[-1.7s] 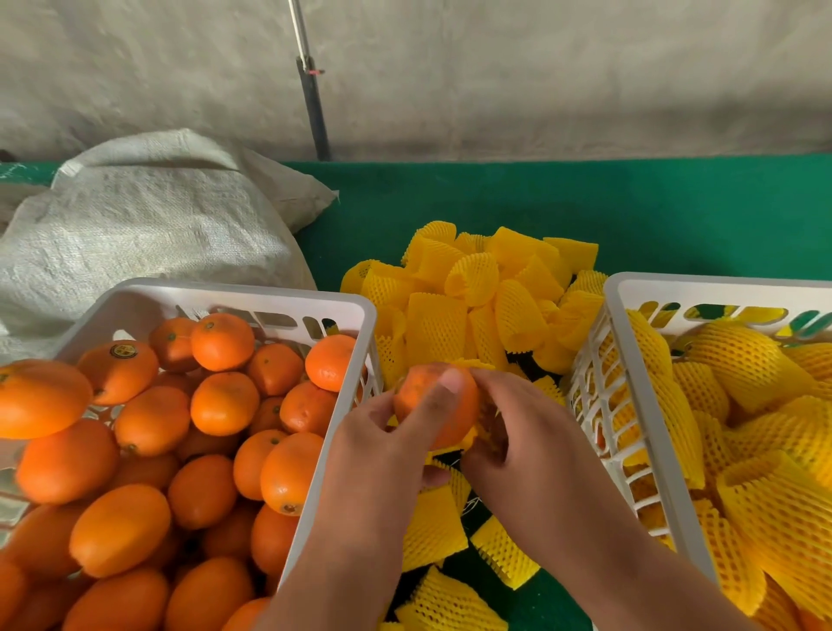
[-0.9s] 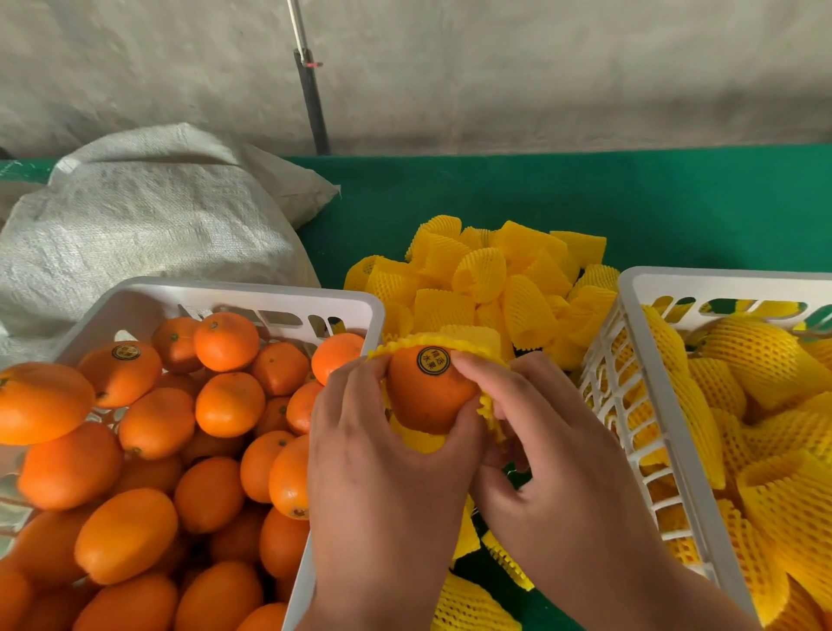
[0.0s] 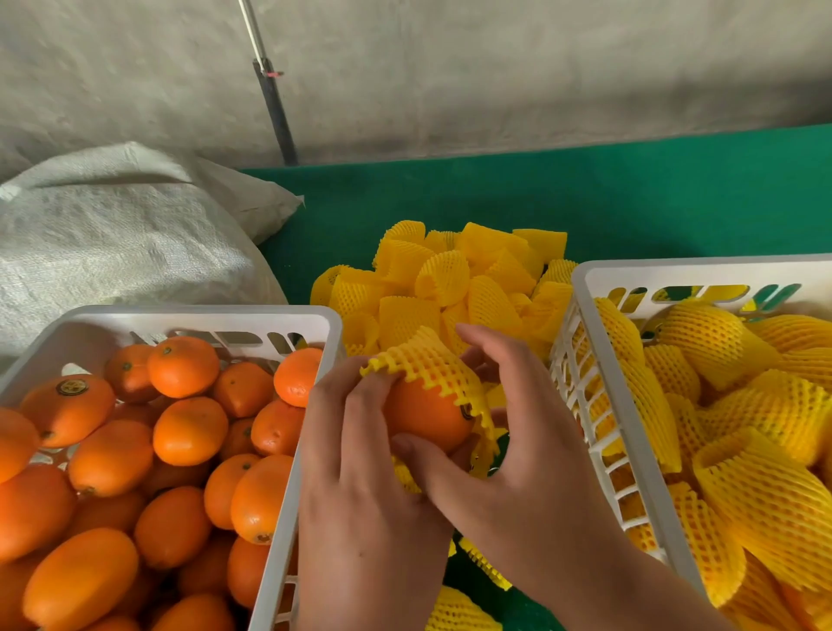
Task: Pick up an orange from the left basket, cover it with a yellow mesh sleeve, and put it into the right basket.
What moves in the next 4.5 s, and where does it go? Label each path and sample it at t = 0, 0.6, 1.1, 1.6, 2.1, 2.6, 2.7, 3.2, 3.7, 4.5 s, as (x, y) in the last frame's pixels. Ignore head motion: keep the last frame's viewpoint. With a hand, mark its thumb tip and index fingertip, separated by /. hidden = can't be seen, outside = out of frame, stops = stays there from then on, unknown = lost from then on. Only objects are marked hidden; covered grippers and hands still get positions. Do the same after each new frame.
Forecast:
orange with sticker: (426, 410) (486, 391) (468, 393) (462, 401) (449, 391) (724, 343) (707, 348) (684, 335) stops
yellow mesh sleeve: (435, 375) (481, 367) (465, 373) (459, 396) (449, 388) (728, 339) (710, 344) (679, 333) stops
left hand: (428, 434)/(393, 369) (467, 456)/(461, 397) (439, 428)/(415, 383) (414, 380)/(446, 380) (469, 432)/(403, 344) (468, 453)/(463, 427) (464, 450)/(460, 429) (464, 449)/(458, 424) (448, 448)/(437, 428) (200, 382)/(144, 345)
right hand: (394, 454)/(454, 324) (438, 402)/(494, 327) (451, 414)/(478, 347) (433, 433)/(465, 332) (435, 390)/(459, 323) (697, 329)/(769, 302) (675, 346)/(753, 317) (606, 375)/(635, 323) (451, 445)/(450, 435) (429, 455)/(427, 458)

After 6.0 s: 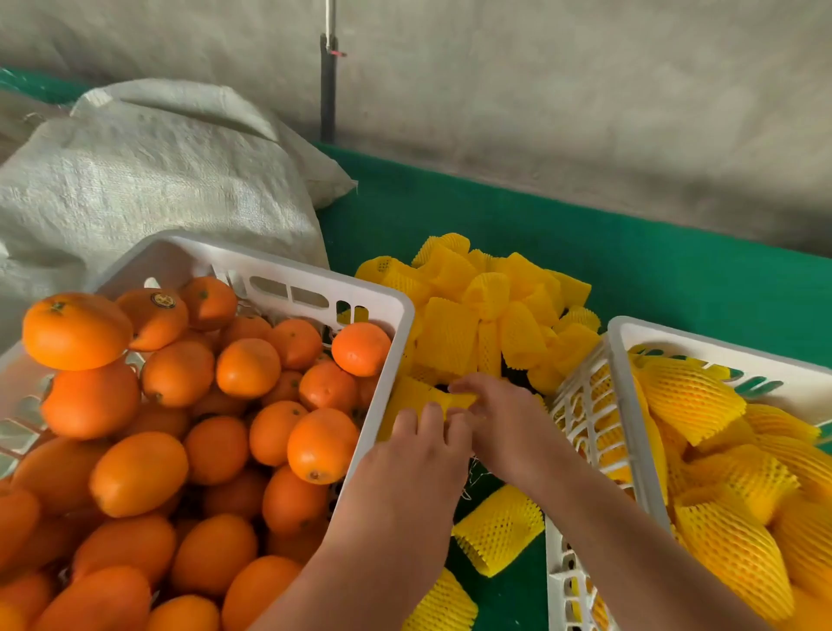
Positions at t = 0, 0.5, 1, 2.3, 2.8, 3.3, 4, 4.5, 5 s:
orange: hidden hidden (484, 522) (474, 514) (488, 451) (492, 422) (492, 412) (483, 415) (456, 403)
yellow mesh sleeve: (426, 403) (444, 406) (485, 420) (482, 425) (497, 391) (485, 371) (490, 365) (489, 369) (466, 368)
left hand: (449, 480)/(468, 420) (448, 494)/(474, 423) (475, 535)/(511, 464) (484, 561)/(489, 477) (516, 486)/(488, 405) (535, 457)/(473, 362) (518, 457)/(478, 360) (517, 453)/(476, 372) (493, 425)/(436, 366)
right hand: (448, 407)/(447, 384) (463, 404)/(474, 404) (496, 426)/(496, 434) (502, 444)/(493, 402) (491, 438)/(505, 373) (459, 455)/(496, 379) (459, 452)/(504, 367) (462, 455)/(497, 367) (466, 475)/(471, 385)

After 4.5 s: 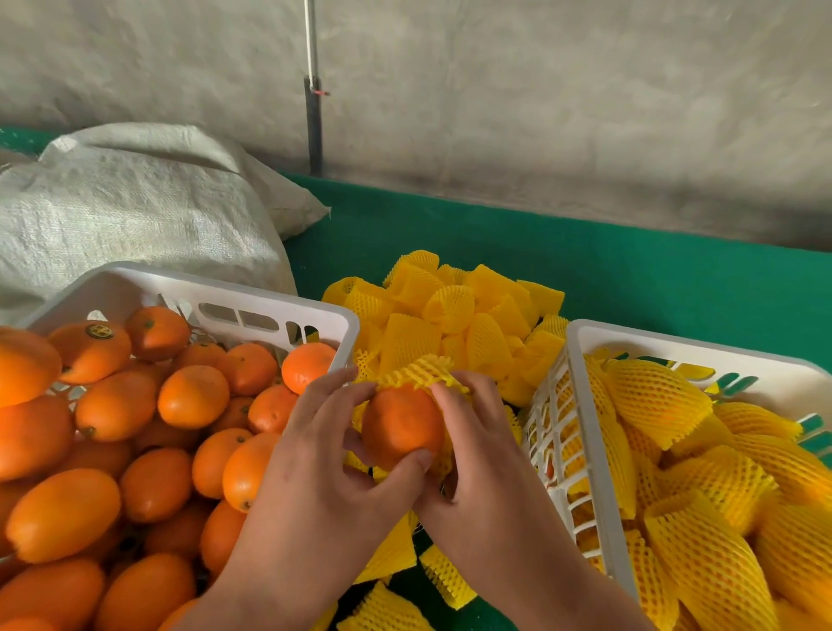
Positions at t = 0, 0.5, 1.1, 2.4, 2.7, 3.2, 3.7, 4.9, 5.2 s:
orange: (403, 427) (373, 416) (388, 422) (406, 438) (403, 427) (565, 538) outside outside outside
yellow mesh sleeve: (421, 380) (393, 378) (411, 392) (406, 436) (404, 424) (570, 536) outside outside outside
left hand: (435, 465)/(398, 382) (411, 437)/(361, 379) (405, 470)/(374, 382) (412, 412)/(414, 367) (437, 461)/(390, 370) (491, 562)/(469, 447) outside/(337, 619) (203, 520)/(206, 429) (274, 510)/(275, 412)
right hand: (389, 472)/(422, 376) (391, 494)/(383, 395) (371, 491)/(465, 338) (376, 477)/(457, 336) (408, 550)/(429, 397) (549, 509)/(554, 472) outside outside outside

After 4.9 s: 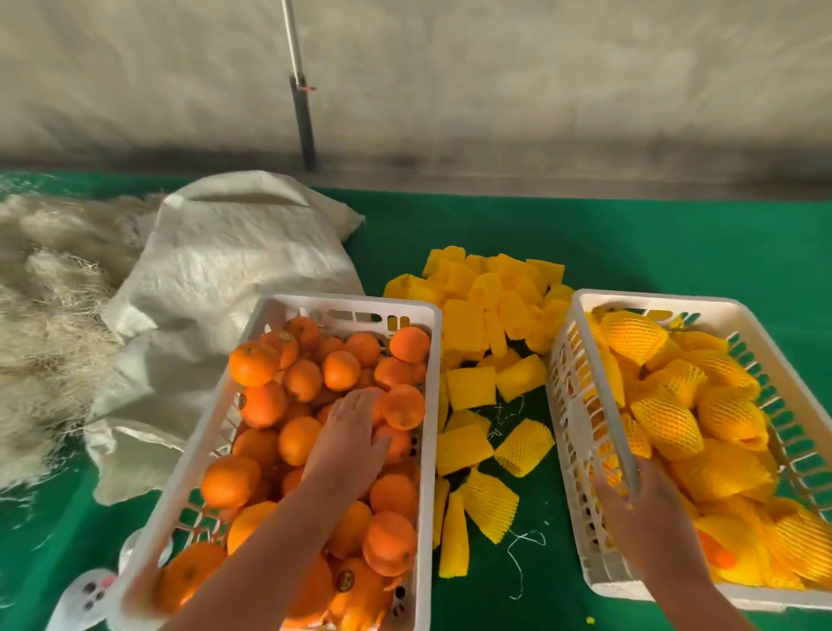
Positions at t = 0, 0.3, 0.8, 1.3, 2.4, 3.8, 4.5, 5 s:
orange: (403, 407) (406, 406) (409, 391) (468, 417) (498, 435) (551, 419) (531, 425) (559, 419)
yellow mesh sleeve: (524, 448) (524, 448) (524, 448) (524, 448) (548, 420) (574, 437) (549, 407) (572, 414)
left hand: (390, 430)/(377, 384) (417, 426)/(403, 372) (410, 384)/(403, 373) (493, 432)/(455, 386) (539, 467)/(502, 408) (589, 421)/(536, 390) (571, 437)/(499, 382) (570, 454)/(521, 385)
right hand: (594, 475)/(616, 456) (589, 473)/(615, 460) (587, 472)/(616, 459) (520, 490)/(517, 465) (564, 409)/(543, 401) (552, 460)/(561, 399) (524, 509)/(538, 428) (572, 477)/(629, 351)

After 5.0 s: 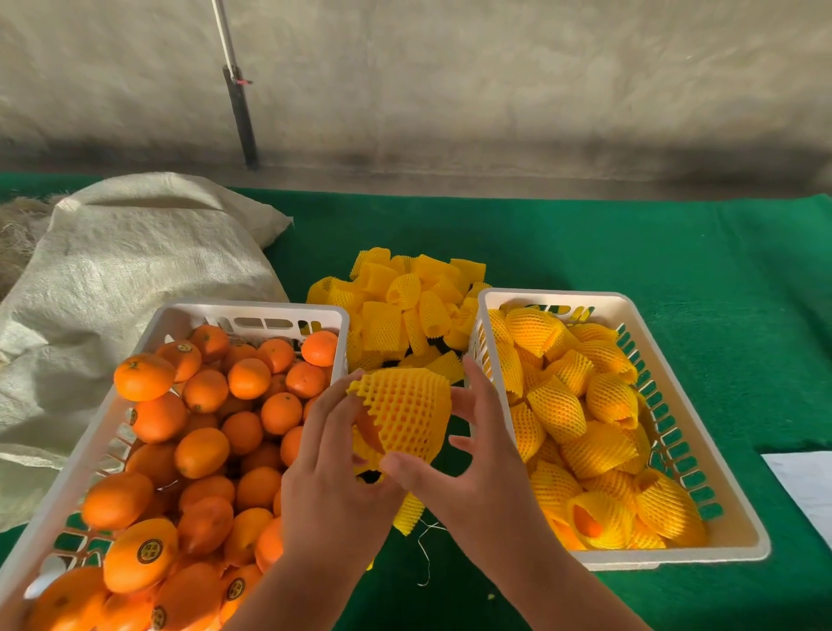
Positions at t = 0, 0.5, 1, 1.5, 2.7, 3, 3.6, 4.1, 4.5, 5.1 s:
orange: (394, 419) (410, 417) (438, 421) (431, 462) (551, 462) (546, 466) (536, 475) stops
yellow mesh sleeve: (404, 414) (416, 414) (438, 418) (430, 462) (551, 459) (546, 464) (536, 475) stops
orange with sticker: (272, 545) (272, 545) (272, 545) (272, 545) (285, 539) (275, 530) (264, 499) (298, 516) (384, 522) (392, 484)
yellow mesh sleeve: (364, 538) (364, 538) (364, 538) (364, 538) (364, 538) (364, 538) (361, 524) (394, 499) (402, 463) (427, 475)
left hand: (407, 451)/(370, 388) (423, 457)/(379, 388) (378, 421)/(374, 405) (425, 426)/(415, 415) (312, 561)/(296, 507) (311, 541)/(281, 496) (253, 489)/(272, 474) (318, 494)/(322, 477) (417, 502)/(406, 477) (398, 458)/(389, 450)
right hand: (381, 473)/(462, 352) (375, 446)/(463, 355) (415, 462)/(479, 350) (428, 494)/(460, 405) (529, 451)/(574, 416) (482, 429)/(502, 392) (360, 600)/(367, 563) (403, 479)/(403, 484) (406, 490)/(396, 450) (434, 483)/(429, 448)

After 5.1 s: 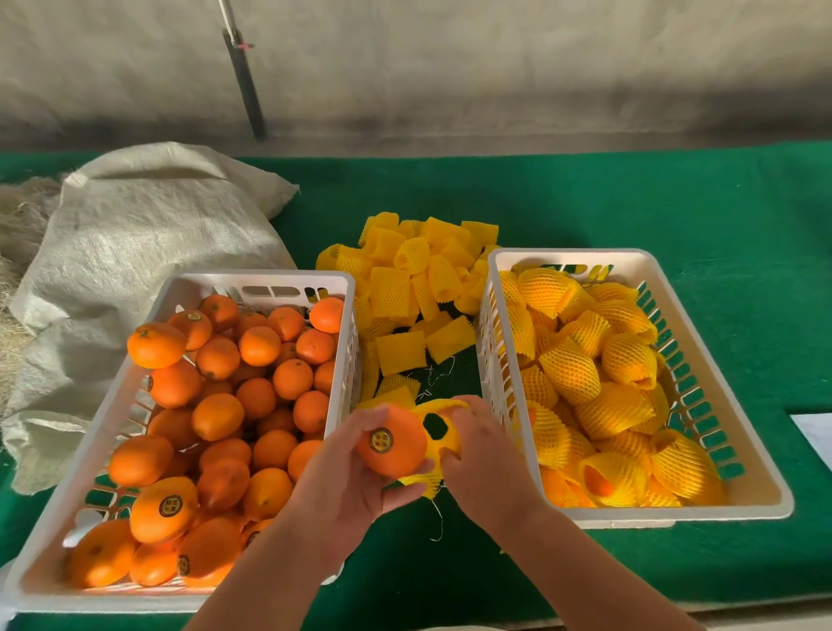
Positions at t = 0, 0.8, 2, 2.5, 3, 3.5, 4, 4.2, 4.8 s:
orange with sticker: (391, 441) (420, 438) (382, 405) (433, 410) (457, 399) (432, 423) (510, 426) (579, 421) (574, 471)
yellow mesh sleeve: (435, 436) (436, 409) (393, 401) (431, 410) (447, 402) (421, 428) (495, 432) (568, 426) (567, 475)
left hand: (400, 417)/(393, 411) (443, 448)/(411, 414) (398, 429)/(360, 393) (441, 447)/(401, 401) (375, 425)/(385, 409) (411, 406)/(407, 394) (402, 438)/(410, 419) (340, 442)/(338, 423) (340, 461)/(340, 453)
right hand: (441, 443)/(437, 410) (408, 470)/(426, 406) (402, 447)/(451, 371) (400, 426)/(464, 351) (424, 425)/(483, 348) (418, 480)/(457, 373) (517, 411)/(514, 391) (570, 405)/(583, 387) (563, 495)/(549, 438)

